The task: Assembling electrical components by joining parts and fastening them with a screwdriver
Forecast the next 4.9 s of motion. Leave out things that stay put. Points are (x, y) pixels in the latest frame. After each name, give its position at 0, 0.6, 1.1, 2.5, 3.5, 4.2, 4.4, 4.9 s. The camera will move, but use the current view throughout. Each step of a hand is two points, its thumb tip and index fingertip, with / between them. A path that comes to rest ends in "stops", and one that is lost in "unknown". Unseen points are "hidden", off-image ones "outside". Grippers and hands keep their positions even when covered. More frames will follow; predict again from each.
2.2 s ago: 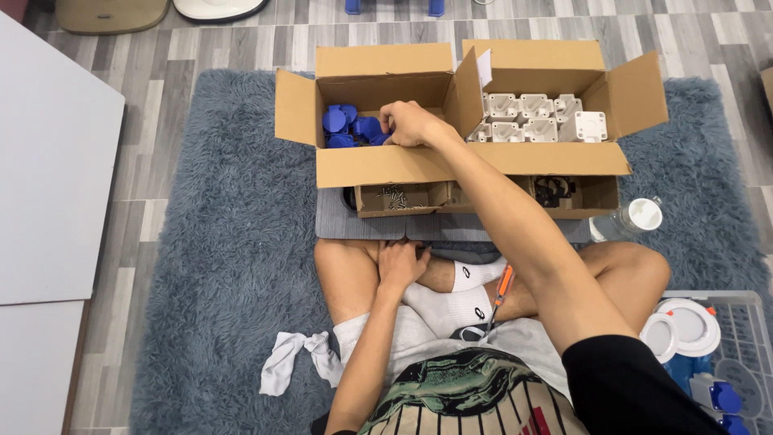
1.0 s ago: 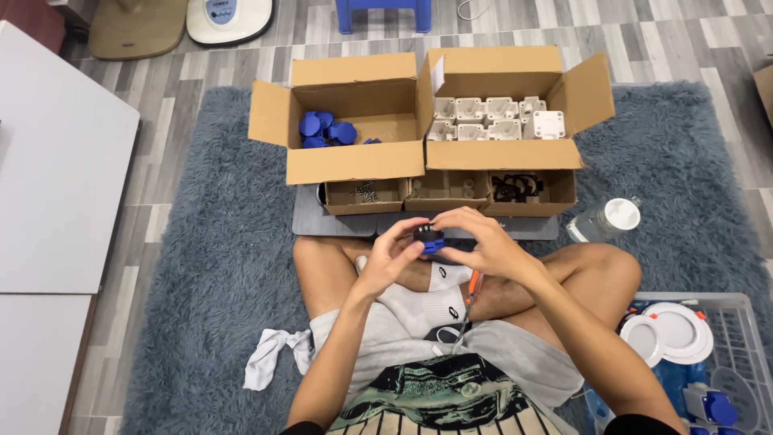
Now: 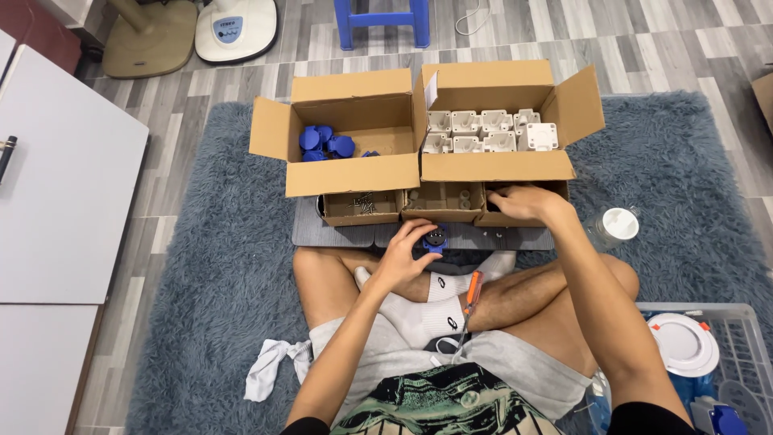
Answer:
black rubber gasket: hidden hidden (509, 193) (453, 239) (446, 245) (438, 237) stops
left hand: (439, 257)/(436, 228) (436, 254)/(433, 224) (435, 253)/(431, 225) (443, 244)/(447, 239) (434, 246)/(436, 247) (428, 238)/(430, 239) stops
right hand: (487, 195)/(504, 199) (511, 200)/(509, 193) (517, 202)/(512, 188) (460, 242)/(459, 231) (459, 246)/(456, 242) (451, 238)/(449, 236) (449, 235)/(447, 232) (446, 234)/(443, 234)

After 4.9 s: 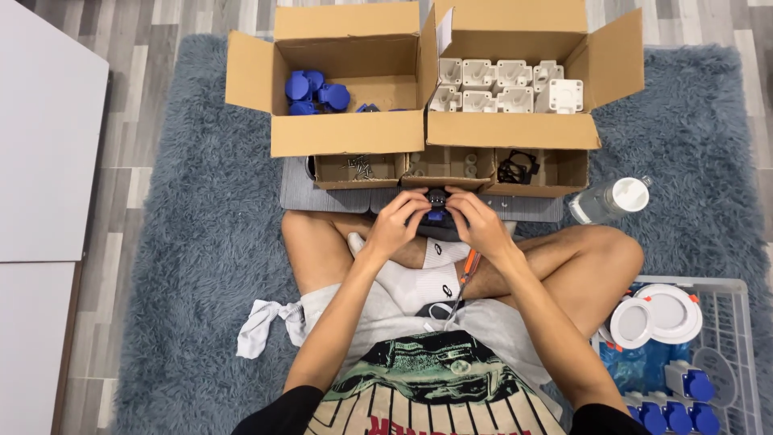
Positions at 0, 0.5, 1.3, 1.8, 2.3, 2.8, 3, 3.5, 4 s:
white square socket housing: (565, 95) (565, 95) (565, 95) (565, 95) (565, 95) (565, 95) (565, 95) (565, 95) (549, 85)
left hand: (426, 206)/(430, 209) (426, 208)/(427, 211) (440, 225)/(425, 194) (438, 224)/(423, 190) (439, 229)/(424, 193) (442, 226)/(424, 189) (442, 226)/(425, 189) (442, 224)/(431, 187) (444, 232)/(432, 194)
right hand: (447, 204)/(444, 203) (447, 208)/(446, 208) (448, 213)/(444, 210) (446, 214)/(445, 212) (451, 216)/(448, 215) (449, 213)/(447, 211) (449, 219)/(447, 212) (551, 80)/(580, 60) (553, 104)/(547, 74)

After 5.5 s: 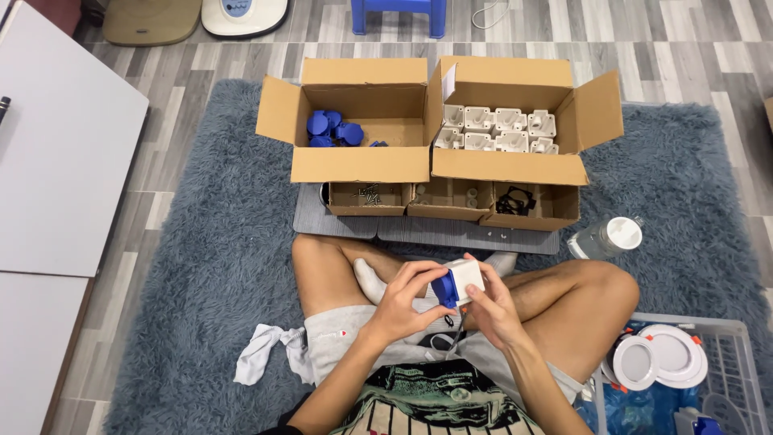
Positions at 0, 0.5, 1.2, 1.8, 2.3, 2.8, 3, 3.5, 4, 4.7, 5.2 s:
blue socket with flip lid: (444, 290) (439, 316) (397, 289) (387, 288) (389, 287) (395, 289) (396, 290) (394, 288) (394, 283) (408, 288) (412, 290)
white square socket housing: (466, 280) (445, 294) (406, 273) (399, 274) (403, 274) (410, 277) (412, 278) (409, 276) (407, 270) (417, 271) (419, 272)
small translucent plug: hidden hidden hidden hidden hidden hidden hidden hidden (451, 256) (438, 292) (440, 286)
left hand: (453, 305)/(447, 271) (447, 336)/(444, 276) (406, 289)/(400, 257) (391, 282)/(394, 259) (392, 282)/(394, 260) (401, 285)/(403, 261) (402, 285)/(404, 262) (399, 283)/(402, 260) (398, 275)/(398, 256) (417, 286)/(410, 262) (425, 292)/(415, 264)
right hand: (467, 289)/(465, 262) (454, 295)/(448, 277) (437, 211)/(443, 196) (432, 190)/(440, 192) (436, 185)/(454, 196) (425, 204)/(437, 187) (427, 203)/(437, 188) (431, 193)/(438, 181) (450, 263)/(445, 248) (438, 300)/(438, 285) (441, 292)/(440, 279)

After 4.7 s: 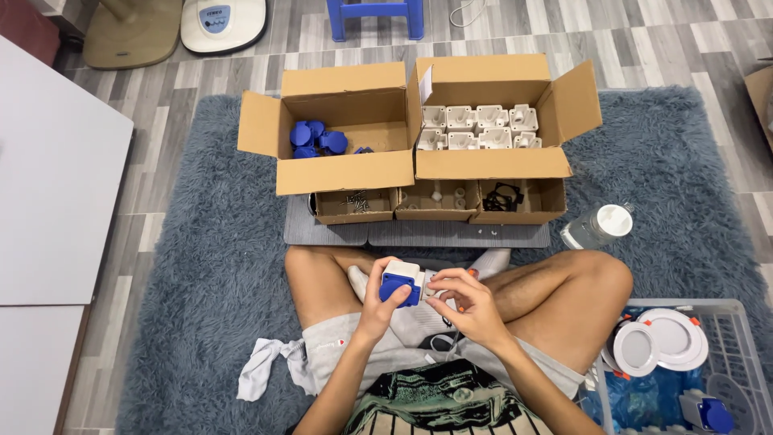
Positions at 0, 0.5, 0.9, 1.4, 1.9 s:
blue socket with flip lid: (400, 290) (404, 291) (409, 297) (429, 316) (439, 319)
white square socket housing: (405, 272) (407, 273) (410, 277) (425, 293) (437, 297)
left hand: (409, 287)/(400, 264) (417, 293)/(405, 266) (428, 302)/(409, 267) (445, 323)/(420, 275) (453, 332)/(437, 278)
right hand: (430, 300)/(428, 284) (432, 292)/(429, 279) (433, 294)/(434, 284) (449, 287)/(444, 295) (467, 304)/(452, 338)

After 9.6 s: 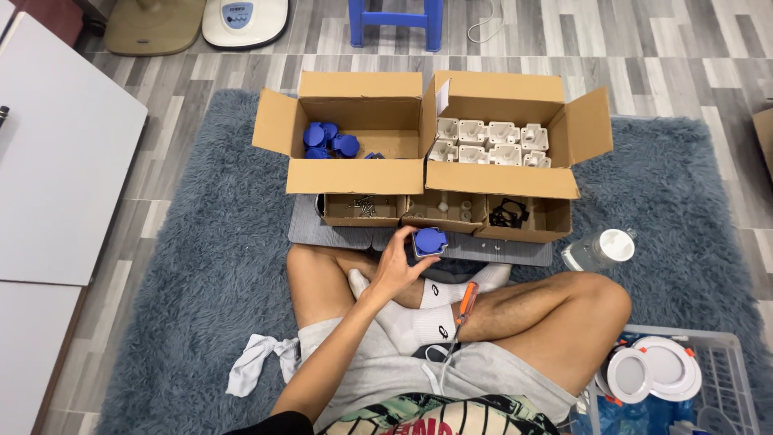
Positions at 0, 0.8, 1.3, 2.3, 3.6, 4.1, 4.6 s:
orange-handled screwdriver: (464, 312) (464, 312) (460, 315) (446, 219) (400, 208) (407, 212) (410, 214)
left hand: (436, 260)/(415, 228) (409, 273)/(391, 248) (385, 296)/(374, 279) (413, 426)/(449, 395) unknown
right hand: outside (471, 333)/(464, 321) (463, 312)/(459, 290) (494, 235)/(515, 218) (423, 220)/(431, 204) (425, 225)/(432, 202) (426, 227)/(432, 204)

